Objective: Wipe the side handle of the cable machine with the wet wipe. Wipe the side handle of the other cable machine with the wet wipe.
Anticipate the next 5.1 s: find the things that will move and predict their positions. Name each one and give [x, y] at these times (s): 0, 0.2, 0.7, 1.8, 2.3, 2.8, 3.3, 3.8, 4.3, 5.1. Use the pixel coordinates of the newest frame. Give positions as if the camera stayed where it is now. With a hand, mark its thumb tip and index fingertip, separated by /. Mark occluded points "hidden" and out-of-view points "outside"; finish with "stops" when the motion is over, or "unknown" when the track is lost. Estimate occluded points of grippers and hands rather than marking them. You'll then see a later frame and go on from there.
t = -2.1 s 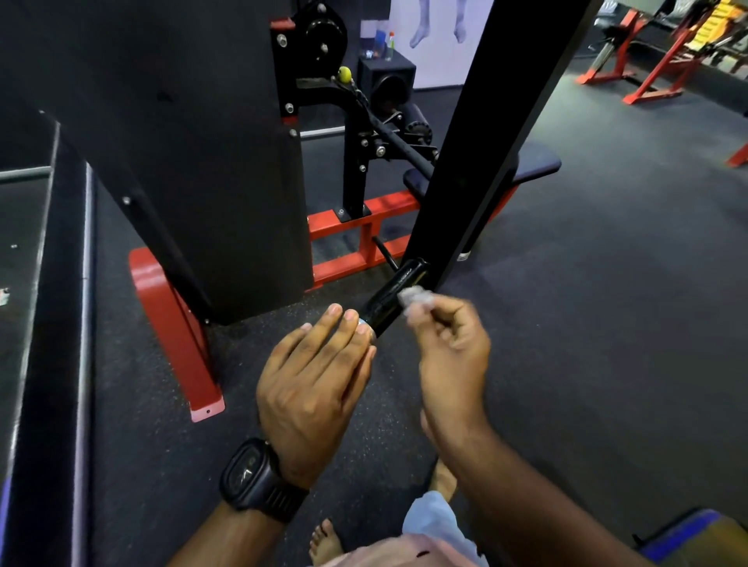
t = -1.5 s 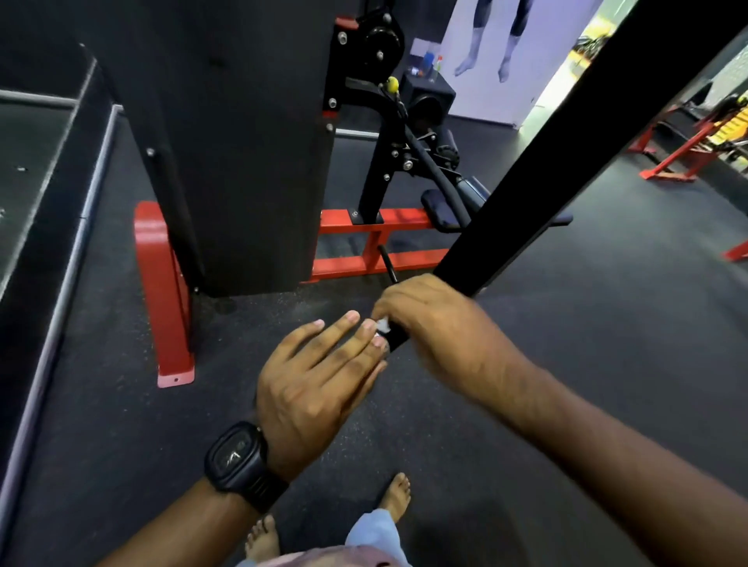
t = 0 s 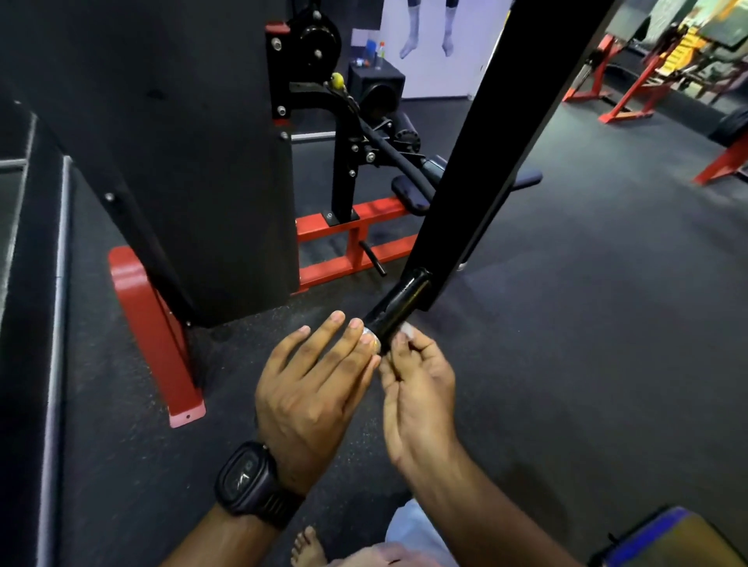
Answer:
crumpled white wet wipe: [407, 330] [406, 325] [382, 336] [399, 285] [511, 298] [664, 304] outside outside outside hidden
left hand: [366, 351]/[368, 334] [364, 351]/[366, 335] [357, 348]/[360, 332] [362, 347]/[362, 333] [480, 331]/[484, 311] [620, 303]/[618, 284] outside/[747, 293] outside outside unknown
right hand: [402, 325]/[400, 311] [395, 330]/[394, 317] [385, 340]/[383, 331] [412, 302]/[404, 286] [513, 303]/[513, 299] [663, 308]/[667, 302] outside outside outside unknown

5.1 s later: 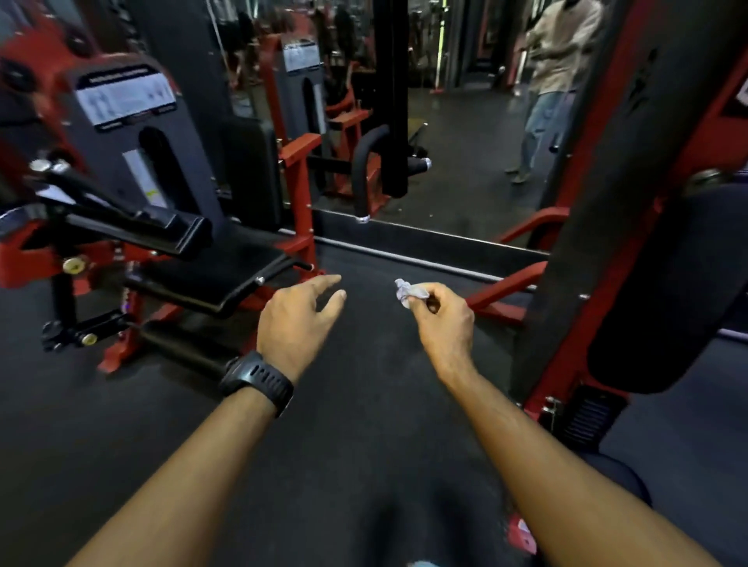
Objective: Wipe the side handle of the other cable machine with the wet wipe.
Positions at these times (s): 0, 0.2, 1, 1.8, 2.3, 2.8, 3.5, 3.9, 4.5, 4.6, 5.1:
crumpled white wet wipe: [408, 292] [389, 246] [378, 126] [373, 126] [369, 131] [366, 131] [368, 139] [370, 126] [361, 137] [356, 137] [364, 131]
left hand: [340, 292]/[337, 277] [339, 238]/[336, 226] [360, 147]/[363, 137] [354, 156]/[356, 143] [354, 158]/[356, 145] [355, 159]/[358, 147] [357, 131]/[365, 118] [376, 115]/[382, 98] stops
right hand: [411, 296]/[408, 295] [393, 252]/[390, 246] [384, 134]/[381, 125] [378, 133]/[373, 128] [373, 133]/[365, 135] [370, 136]/[364, 136] [375, 140]/[370, 132] [374, 134]/[370, 129] [360, 143]/[362, 143] [350, 141]/[357, 145] [366, 138]/[366, 130]

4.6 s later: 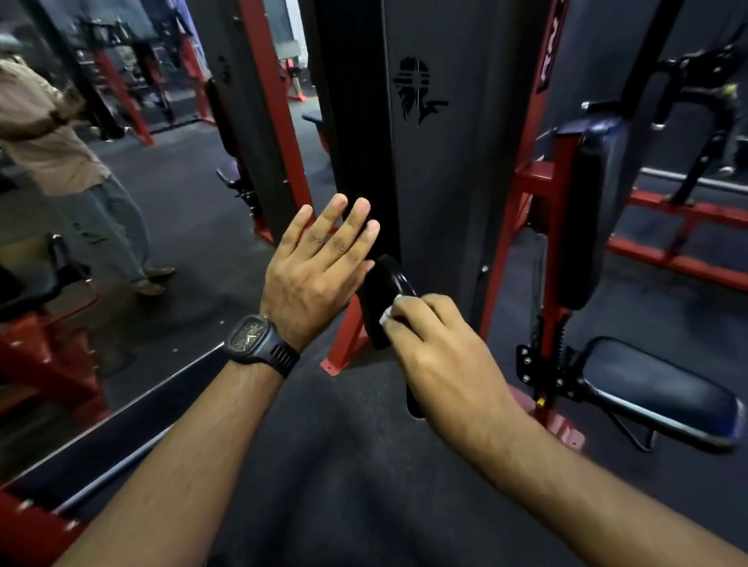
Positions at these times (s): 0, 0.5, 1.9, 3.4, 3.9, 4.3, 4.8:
crumpled white wet wipe: [388, 313] [402, 291] [406, 331] [430, 381] [434, 378] [434, 343] [409, 271]
right hand: [399, 328]/[393, 324] [424, 298]/[415, 287] [425, 340]/[416, 326] [439, 393]/[436, 384] [437, 386]/[433, 380] [428, 337]/[420, 329] [414, 278]/[406, 277]

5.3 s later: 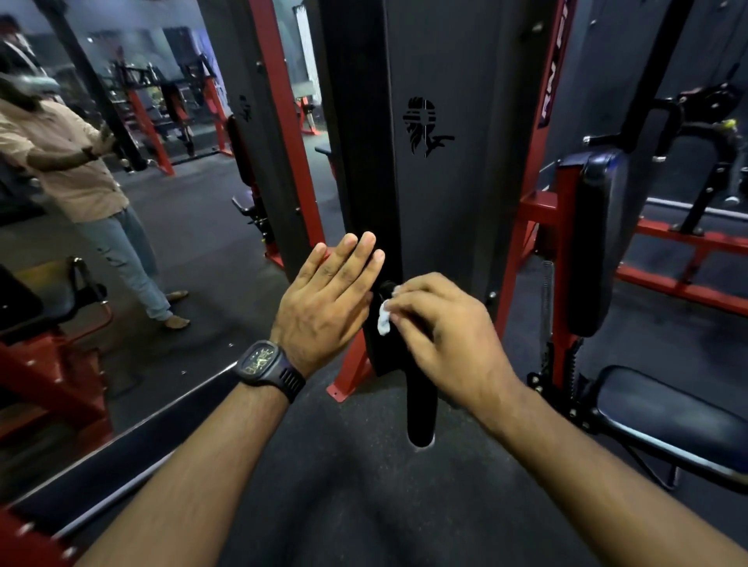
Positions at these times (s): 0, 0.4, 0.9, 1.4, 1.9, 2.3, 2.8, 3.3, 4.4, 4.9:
crumpled white wet wipe: [386, 316] [386, 298] [434, 342] [445, 376] [456, 411] [487, 376] [460, 303] [443, 296] [450, 372] [445, 389]
left hand: [366, 285]/[372, 247] [373, 282]/[379, 245] [393, 280]/[400, 242] [398, 277]/[403, 239] [402, 275]/[407, 237] [403, 274]/[410, 237] [391, 275]/[396, 240] [383, 281]/[386, 242] [375, 282]/[381, 246] [369, 266]/[383, 233]
right hand: [390, 314]/[382, 311] [390, 333]/[393, 338] [440, 366]/[446, 349] [441, 393]/[451, 379] [465, 419]/[462, 414] [485, 374]/[484, 372] [453, 306]/[445, 300] [429, 305]/[427, 299] [440, 368]/[430, 366] [433, 381]/[424, 378]

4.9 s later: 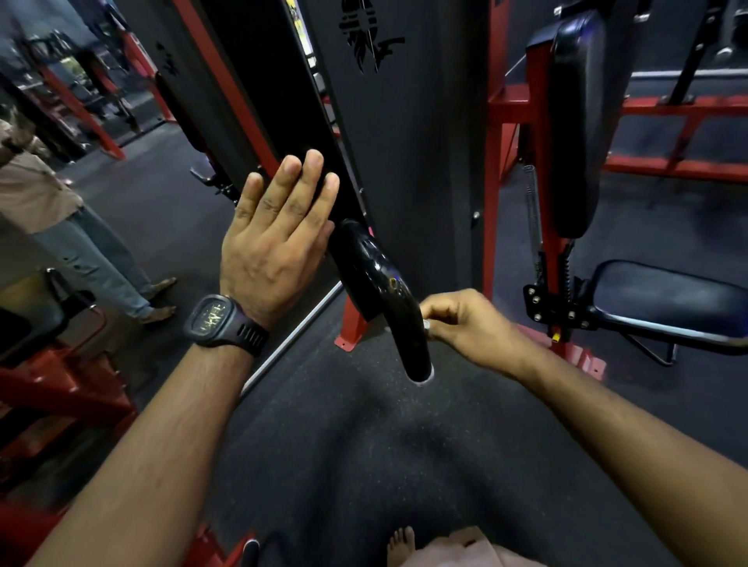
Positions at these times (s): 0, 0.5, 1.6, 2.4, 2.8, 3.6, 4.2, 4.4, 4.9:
crumpled white wet wipe: [425, 325] [424, 326] [401, 277] [291, 270] [267, 295] [296, 266] [318, 248] [325, 239] [335, 257]
left hand: [314, 210]/[316, 166] [314, 212]/[311, 166] [317, 218]/[314, 168] [294, 246]/[284, 202] [252, 262]/[252, 232] [320, 250]/[332, 234] [317, 249]/[335, 239] stops
right hand: [412, 319]/[401, 318] [413, 327]/[403, 325] [408, 296]/[403, 289] [307, 273]/[304, 272] [283, 308]/[268, 289] [304, 275]/[301, 258] [315, 251]/[324, 248] [311, 246]/[324, 244] [325, 263]/[336, 257]

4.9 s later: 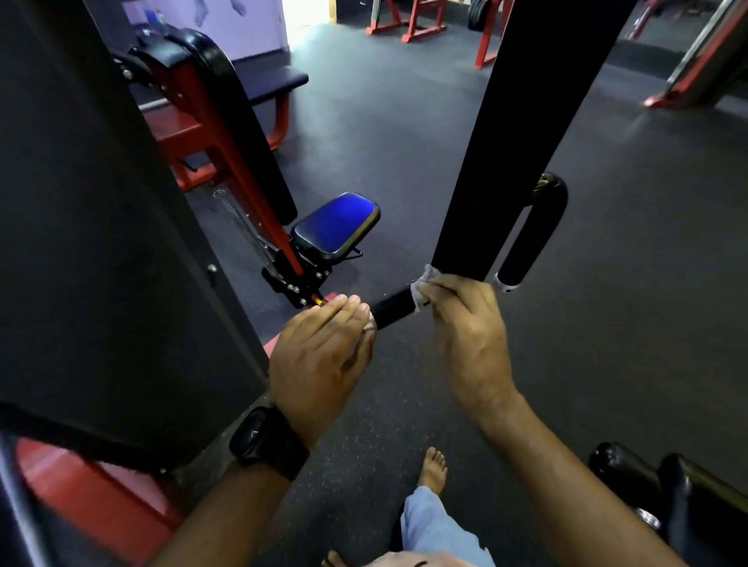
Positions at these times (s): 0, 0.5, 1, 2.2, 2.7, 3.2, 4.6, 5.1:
crumpled white wet wipe: [423, 286] [399, 287] [382, 284] [406, 291] [407, 273] [374, 283] [392, 277] [424, 302]
right hand: [422, 304]/[415, 292] [412, 319]/[400, 293] [405, 309]/[395, 292] [392, 311]/[394, 304] [409, 293]/[398, 285] [394, 292]/[381, 292] [410, 299]/[390, 283] [406, 310]/[418, 302]

